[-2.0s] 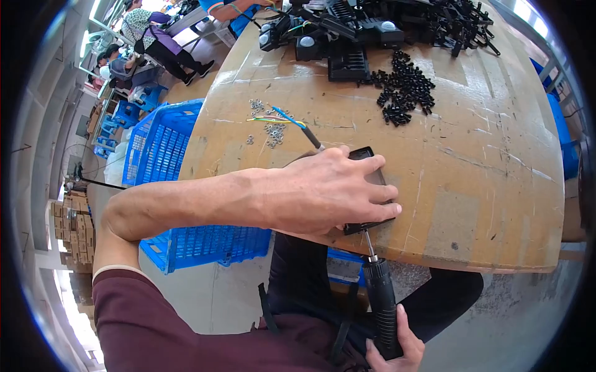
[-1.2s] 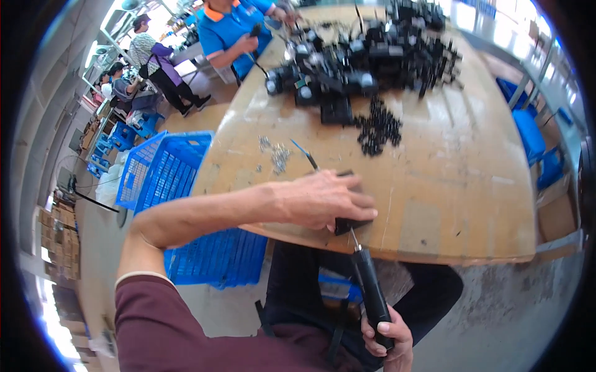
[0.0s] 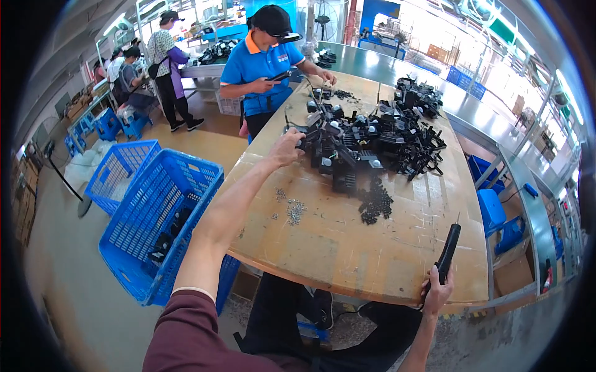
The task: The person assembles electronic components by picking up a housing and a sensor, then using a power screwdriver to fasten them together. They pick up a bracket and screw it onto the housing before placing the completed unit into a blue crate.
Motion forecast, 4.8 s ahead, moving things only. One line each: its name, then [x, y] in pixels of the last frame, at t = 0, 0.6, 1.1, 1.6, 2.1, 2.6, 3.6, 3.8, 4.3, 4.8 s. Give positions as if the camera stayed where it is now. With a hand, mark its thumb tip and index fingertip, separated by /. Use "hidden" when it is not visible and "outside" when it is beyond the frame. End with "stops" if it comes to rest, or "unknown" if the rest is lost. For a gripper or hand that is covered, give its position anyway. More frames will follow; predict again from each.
black power screwdriver: [445, 256] [446, 255] [448, 257] [458, 252] [467, 252] stops
black lamp housing with sensor: [305, 141] [324, 107] [384, 267] [391, 269] [401, 270] [398, 271] [404, 272] [404, 273] [407, 274] [394, 271]
black U-shaped bracket: hidden hidden hidden hidden hidden [433, 170] [398, 256] [398, 260] hidden hidden
left hand: [304, 154]/[306, 138] [334, 113]/[325, 99] [412, 288]/[399, 259] [385, 287]/[413, 258] [406, 278]/[411, 237] [432, 170]/[433, 165] [391, 285]/[386, 281] [394, 290]/[391, 285] [401, 292]/[413, 252] [388, 291]/[400, 236]
right hand: [436, 268]/[448, 257] [433, 268]/[446, 256] [438, 267]/[447, 256] [449, 262]/[456, 252] [457, 264]/[465, 255] [456, 266]/[466, 257] [457, 263]/[465, 254] [458, 264]/[465, 255] [457, 263]/[465, 255] [459, 267]/[462, 260]

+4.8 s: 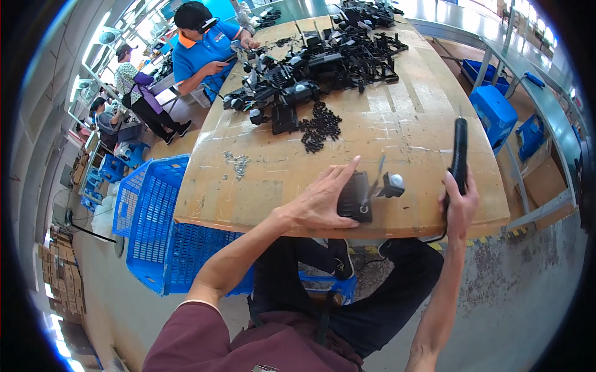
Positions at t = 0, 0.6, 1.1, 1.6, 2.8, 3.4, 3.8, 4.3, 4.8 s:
black power screwdriver: [459, 156] [403, 254] [407, 267] [319, 296] [320, 284] [349, 291] [354, 281] [341, 279] [340, 277]
black lamp housing with sensor: [355, 197] [335, 192] stops
black U-shaped bracket: hidden [320, 193] [320, 193] [320, 193] [320, 193] [320, 193] [317, 187] [314, 180] [310, 173]
small black screw: hidden hidden [313, 148] [278, 229] [297, 228] [343, 228] [347, 221] hidden hidden
left hand: [356, 224]/[352, 154] [302, 159]/[305, 149] [305, 153]/[309, 148] [271, 231]/[277, 222] [223, 181]/[222, 176] [276, 181]/[276, 176] [340, 172]/[339, 168] [332, 177]/[332, 171] [319, 201]/[319, 199]
right hand: [450, 175]/[455, 165] [386, 287]/[410, 258] [387, 301]/[411, 277] [313, 332]/[332, 295] [312, 315]/[327, 283] [333, 323]/[358, 295] [340, 314]/[361, 284] [326, 315]/[345, 286] [324, 309]/[348, 278]

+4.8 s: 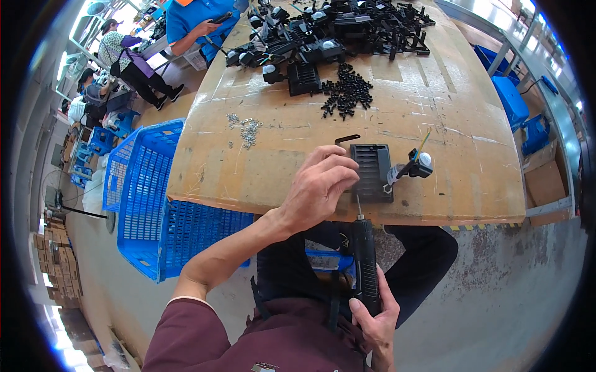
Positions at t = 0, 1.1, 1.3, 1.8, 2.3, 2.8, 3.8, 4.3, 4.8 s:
black power screwdriver: [366, 265] [373, 275] [374, 272] [385, 272] [388, 275] [390, 276] [422, 277] [400, 247] [400, 254]
black lamp housing with sensor: [372, 173] [373, 173] [374, 172] [379, 175] [378, 176] [378, 177] [347, 179] [342, 160] [342, 160]
black U-shaped bracket: [339, 145] hidden hidden hidden hidden hidden hidden [359, 151] [359, 151]
left hand: [349, 180]/[350, 177] [368, 145]/[373, 137] [371, 146]/[377, 137] [375, 145]/[383, 138] [370, 148]/[383, 140] [373, 149]/[384, 142] [352, 179]/[351, 162] [287, 127]/[288, 119] [288, 110]/[290, 109]
right hand: [350, 302]/[374, 266] [353, 311]/[380, 277] [355, 307]/[381, 274] [367, 308]/[392, 274] [384, 307]/[393, 277] [386, 304]/[388, 277] [404, 310]/[422, 283] [385, 283]/[400, 252] [383, 291]/[409, 258]

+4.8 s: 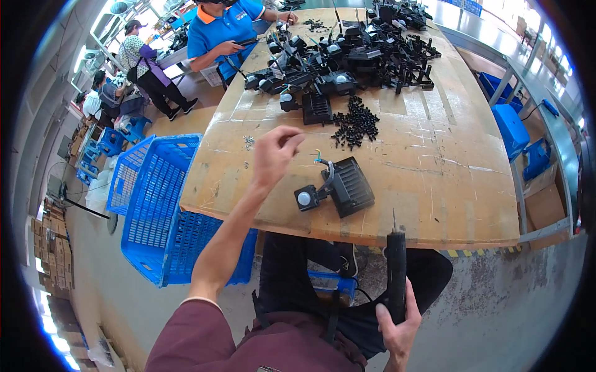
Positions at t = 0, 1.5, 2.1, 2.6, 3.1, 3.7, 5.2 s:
black power screwdriver: [396, 274] [338, 298] [362, 294] [370, 277] [368, 277] [366, 273] [375, 277]
small black screw: hidden [314, 232] [346, 230] [356, 214] hidden hidden hidden
left hand: [300, 138]/[303, 137] [254, 191]/[258, 185] [235, 171]/[237, 167] [352, 202]/[355, 197] [351, 200]/[352, 195] [350, 199]/[352, 196] [337, 214]/[374, 194]
right hand: [379, 309]/[404, 279] [329, 333]/[349, 295] [352, 328]/[378, 293] [359, 314]/[380, 279] [357, 311]/[377, 277] [355, 307]/[373, 273] [368, 309]/[384, 274]

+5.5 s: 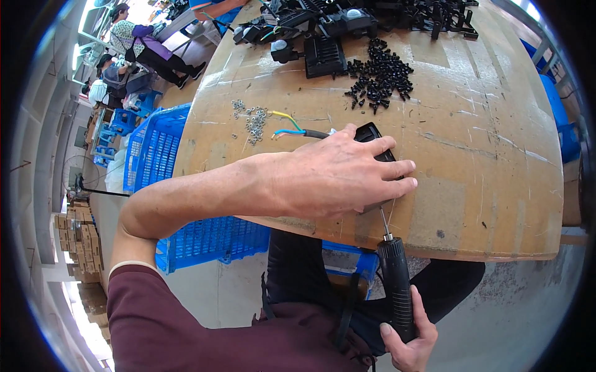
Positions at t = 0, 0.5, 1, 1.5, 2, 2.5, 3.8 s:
black power screwdriver: [398, 288] [399, 286] [400, 280] [433, 292] [412, 284] [421, 294] [534, 195]
black lamp housing with sensor: [372, 166] [368, 165] [370, 155] [168, 175] hidden hidden hidden
black lamp housing with sensor and tag: hidden hidden hidden hidden hidden [301, 21] [404, 183]
left hand: [358, 207]/[409, 181] [347, 203]/[407, 185] [353, 202]/[407, 184] [170, 183]/[163, 157] [247, 86]/[245, 71] [311, 24]/[284, 4] [407, 167]/[434, 114]
right hand: [381, 326]/[414, 285] [391, 323]/[412, 280] [409, 318]/[391, 287] [411, 334]/[439, 301] [387, 321]/[418, 284] [395, 331]/[427, 293] [515, 225]/[533, 199]

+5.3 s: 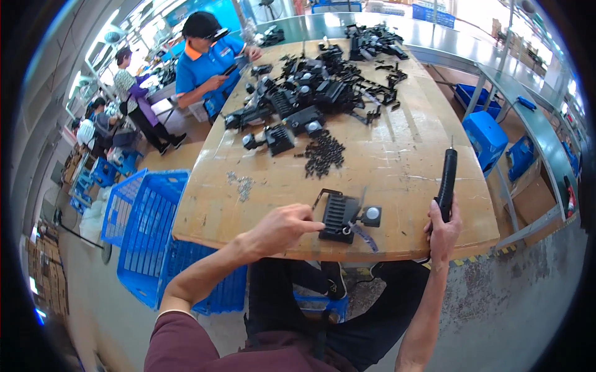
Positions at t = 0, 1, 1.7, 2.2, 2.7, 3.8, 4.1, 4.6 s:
black power screwdriver: [446, 186] [432, 234] [375, 292] [314, 323] [318, 331] [319, 310] [319, 303] [340, 305]
black lamp housing with sensor and tag: [339, 219] [322, 225] [311, 216] stops
black U-shaped bracket: [318, 203] hidden [296, 220] stops
black U-shaped bracket: [318, 203] hidden [296, 220] stops
small black screw: hidden hidden [287, 163] [276, 265] [280, 274] [287, 254] [294, 249] [324, 251]
left hand: [305, 223]/[321, 222] [338, 250]/[339, 204] [286, 168]/[286, 167] [266, 262]/[275, 262] [269, 264]/[281, 273] [275, 253]/[286, 250] [221, 198]/[222, 190] [229, 201]/[232, 195]
right hand: [435, 202]/[447, 189] [420, 260]/[428, 241] [361, 323]/[386, 290] [312, 357]/[326, 318] [314, 363]/[328, 325] [312, 341]/[328, 305] [312, 331]/[327, 299] [330, 333]/[348, 304]

